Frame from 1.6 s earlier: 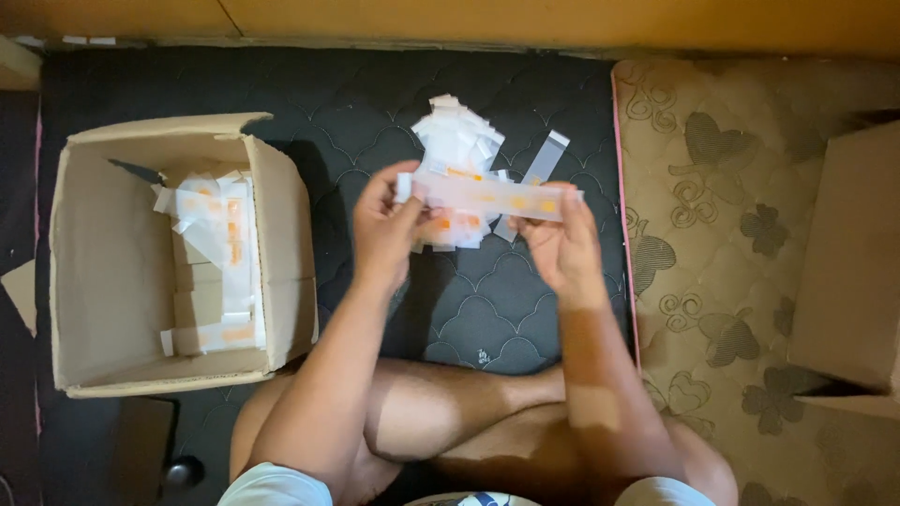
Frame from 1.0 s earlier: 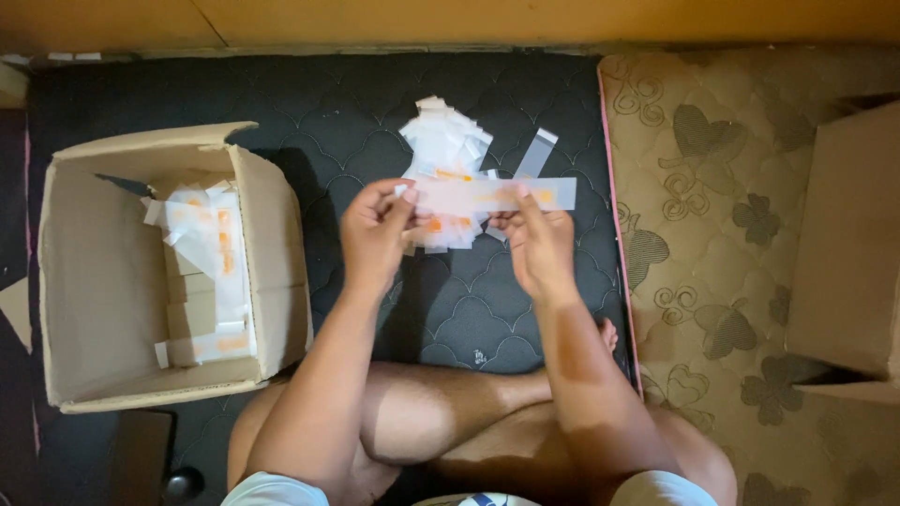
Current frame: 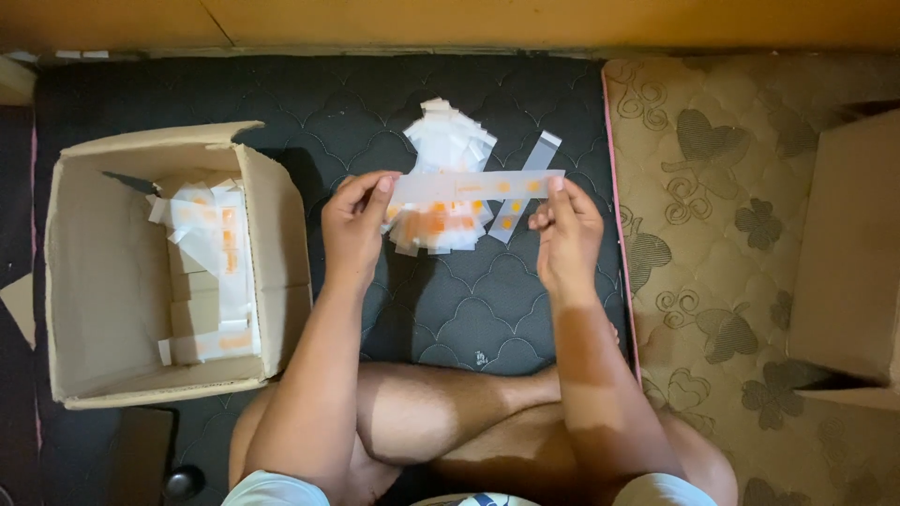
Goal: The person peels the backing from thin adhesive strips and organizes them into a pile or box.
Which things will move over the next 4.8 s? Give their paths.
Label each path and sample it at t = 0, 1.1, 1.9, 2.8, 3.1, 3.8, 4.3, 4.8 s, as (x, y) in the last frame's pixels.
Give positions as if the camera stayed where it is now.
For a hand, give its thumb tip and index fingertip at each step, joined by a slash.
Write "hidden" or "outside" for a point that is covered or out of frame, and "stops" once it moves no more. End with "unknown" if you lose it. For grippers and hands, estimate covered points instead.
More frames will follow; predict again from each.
translucent strip with orange print: (474, 186) (470, 188) (474, 193) (499, 205) (511, 217) (478, 193) stops
left hand: (388, 182)/(393, 175) (393, 189)/(391, 181) (397, 193)/(399, 184) (425, 205)/(425, 198) (452, 216)/(451, 210) (392, 190)/(391, 183) stops
right hand: (560, 184)/(552, 177) (545, 192)/(551, 180) (543, 193)/(548, 181) (475, 223)/(491, 199) (466, 217)/(471, 215) (537, 191)/(533, 180) (562, 191)/(544, 179) (566, 189)/(545, 178)

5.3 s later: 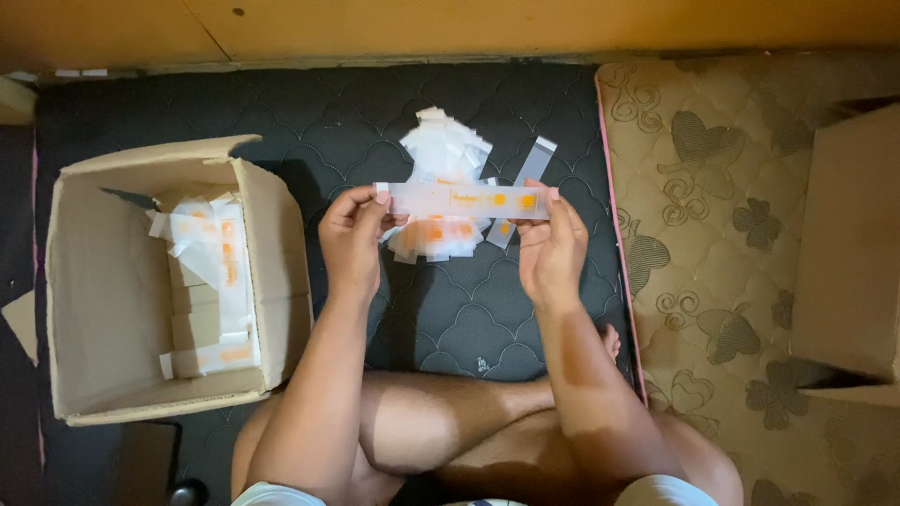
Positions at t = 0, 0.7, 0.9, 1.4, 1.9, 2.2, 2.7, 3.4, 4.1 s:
translucent strip with orange print: (464, 200) (460, 200) (454, 199) (449, 222) (467, 212) (476, 211) (455, 207) (428, 203) (433, 196)
left hand: (384, 197)/(383, 190) (380, 195)/(379, 186) (375, 195)/(376, 187) (400, 205)/(402, 197) (425, 215)/(427, 202) (454, 245)/(457, 223) (439, 230)/(438, 199) (408, 212)/(410, 188) (413, 220)/(412, 205)
right hand: (556, 193)/(536, 184) (544, 194)/(525, 183) (541, 197)/(530, 186) (493, 210)/(499, 182) (472, 222)/(470, 213) (481, 222)/(479, 210) (490, 209)/(475, 199) (482, 194)/(474, 170) (454, 194)/(438, 179)

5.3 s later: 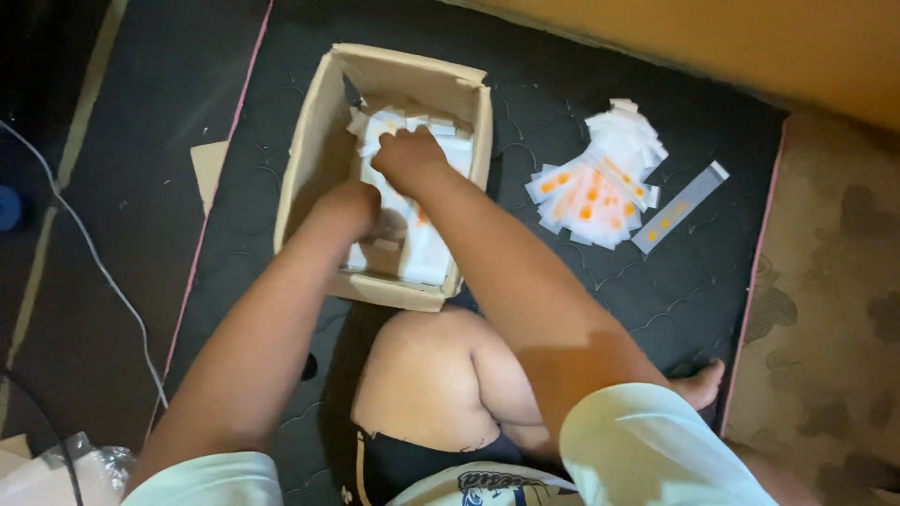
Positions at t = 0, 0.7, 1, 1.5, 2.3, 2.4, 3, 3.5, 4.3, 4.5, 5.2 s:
translucent strip with orange print: hidden hidden hidden (437, 178) (677, 271) (665, 264) (667, 240) (658, 227) stops
left hand: (369, 217)/(369, 217) (382, 223)/(379, 212) (378, 213)/(378, 196) (402, 195)/(397, 170) (638, 256)/(643, 251) (637, 250)/(638, 245) (615, 215)/(609, 213) (610, 202)/(605, 201) (602, 197)/(600, 197) (600, 194)/(598, 197) (603, 202)/(601, 196)
right hand: (395, 166)/(390, 169) (403, 160)/(401, 173) (407, 162)/(397, 166) (481, 169)/(479, 158) (650, 261)/(643, 263) (649, 255)/(642, 259) (703, 252)/(686, 247) (726, 258)/(710, 246) (719, 257)/(715, 247) (715, 255)/(716, 247) (717, 256)/(722, 243)

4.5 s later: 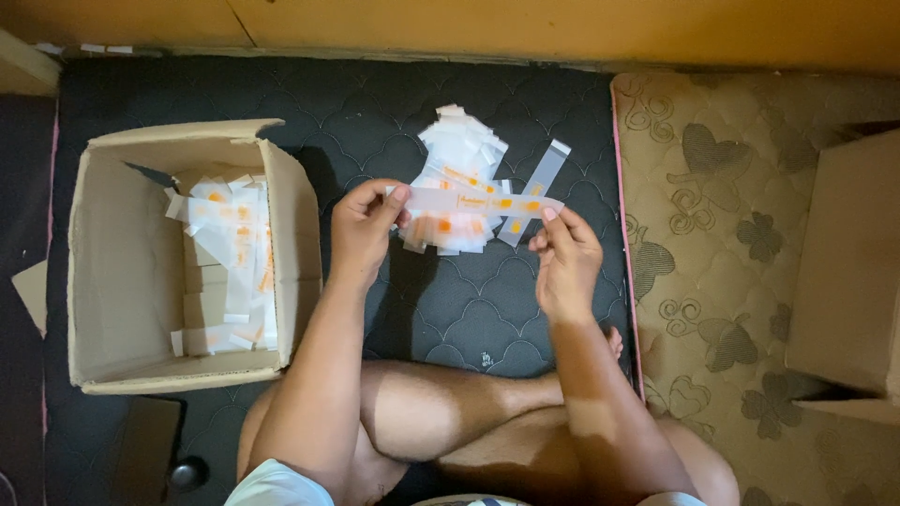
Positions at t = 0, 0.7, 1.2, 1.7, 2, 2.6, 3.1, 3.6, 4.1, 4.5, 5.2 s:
translucent strip with orange print: (474, 202) (475, 204) (474, 203) (474, 202) (474, 202) (506, 229) (529, 230) (491, 208) (508, 235) (473, 262) (448, 263)
left hand: (405, 189)/(408, 190) (411, 196)/(410, 189) (409, 196)/(406, 186) (406, 195)/(405, 183) (407, 199)/(405, 184) (471, 230)/(465, 217) (455, 219)/(450, 205) (415, 202)/(408, 189) (471, 224)/(476, 206) (476, 220)/(473, 221) (436, 189)/(434, 188)
right hand: (549, 213)/(552, 203) (548, 214)/(552, 199) (546, 215)/(560, 192) (547, 213)/(559, 190) (546, 213)/(561, 190) (586, 251)/(512, 212) (517, 223)/(510, 213) (566, 213)/(554, 196) (506, 228)/(499, 224) (474, 248)/(470, 246) (445, 321)/(440, 310)

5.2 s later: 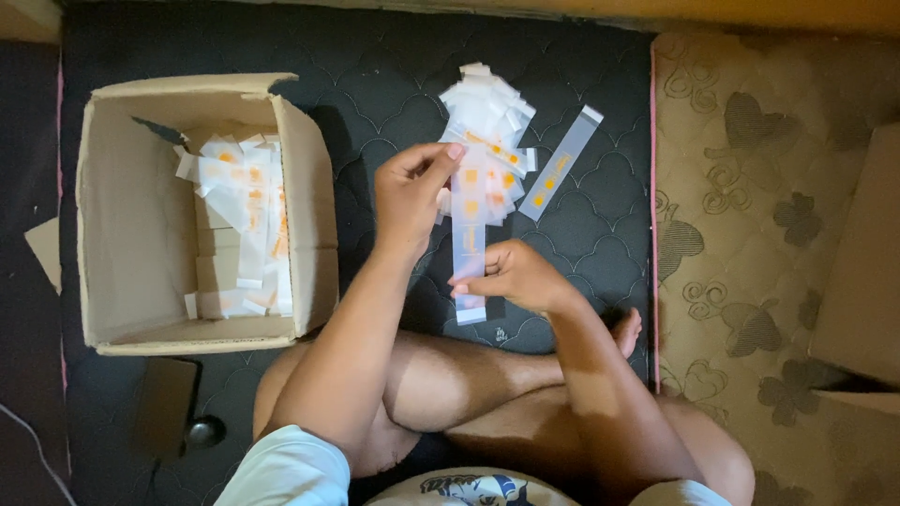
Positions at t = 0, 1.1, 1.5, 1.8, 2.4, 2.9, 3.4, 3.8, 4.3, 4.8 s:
translucent strip with orange print: (468, 232) (551, 193) (537, 173) (528, 170) (525, 169) (522, 175) (516, 174) (514, 174) (522, 176) (530, 175)
left hand: (460, 152)/(457, 151) (486, 185)/(489, 181) (441, 164)/(445, 160) (430, 159)/(434, 154) (429, 158)/(431, 151) (440, 166)/(439, 157) (432, 164)/(432, 156) (427, 162)/(424, 156) (435, 166)/(432, 160) (438, 170)/(435, 166)
right hand: (462, 292)/(457, 281) (533, 196)/(531, 188) (605, 182)/(592, 183) (607, 179)/(594, 175) (603, 183)/(599, 176) (597, 190)/(596, 172) (591, 191)/(612, 164) (588, 189)/(608, 165) (600, 188)/(613, 174) (609, 183)/(620, 170)

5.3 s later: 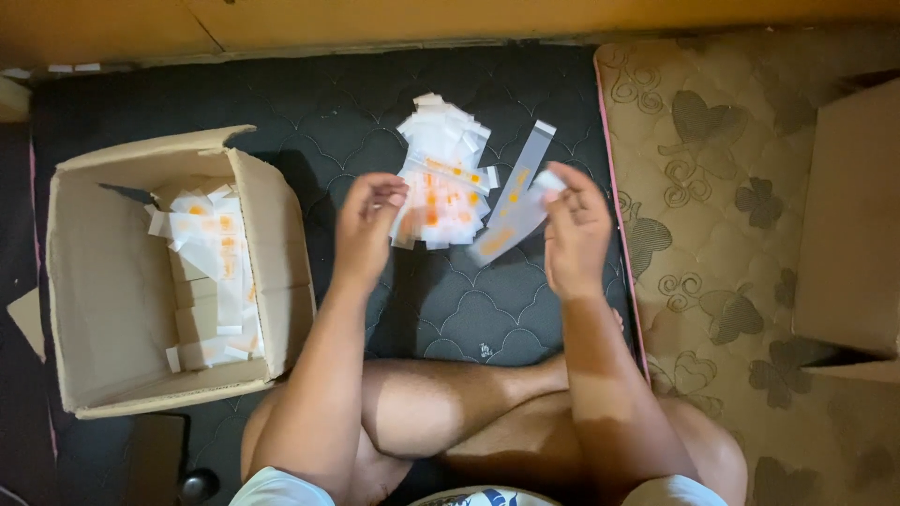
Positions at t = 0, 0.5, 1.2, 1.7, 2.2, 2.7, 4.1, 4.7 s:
translucent strip with orange print: (515, 222) (469, 248) (443, 260) (439, 261) (439, 258) (438, 204) (473, 200) (471, 199)
left hand: (402, 198)/(402, 182) (467, 214)/(465, 221) (436, 182)/(434, 192) (432, 181)/(433, 187) (423, 181)/(423, 167) (396, 181)/(379, 155) (399, 202)/(392, 198) (396, 200)/(388, 198)
right hand: (549, 193)/(554, 168) (472, 228)/(490, 175) (444, 317)/(437, 303) (440, 321)/(436, 306) (437, 314)/(434, 296) (494, 241)/(490, 224) (547, 197)/(537, 196) (563, 196)/(548, 191)

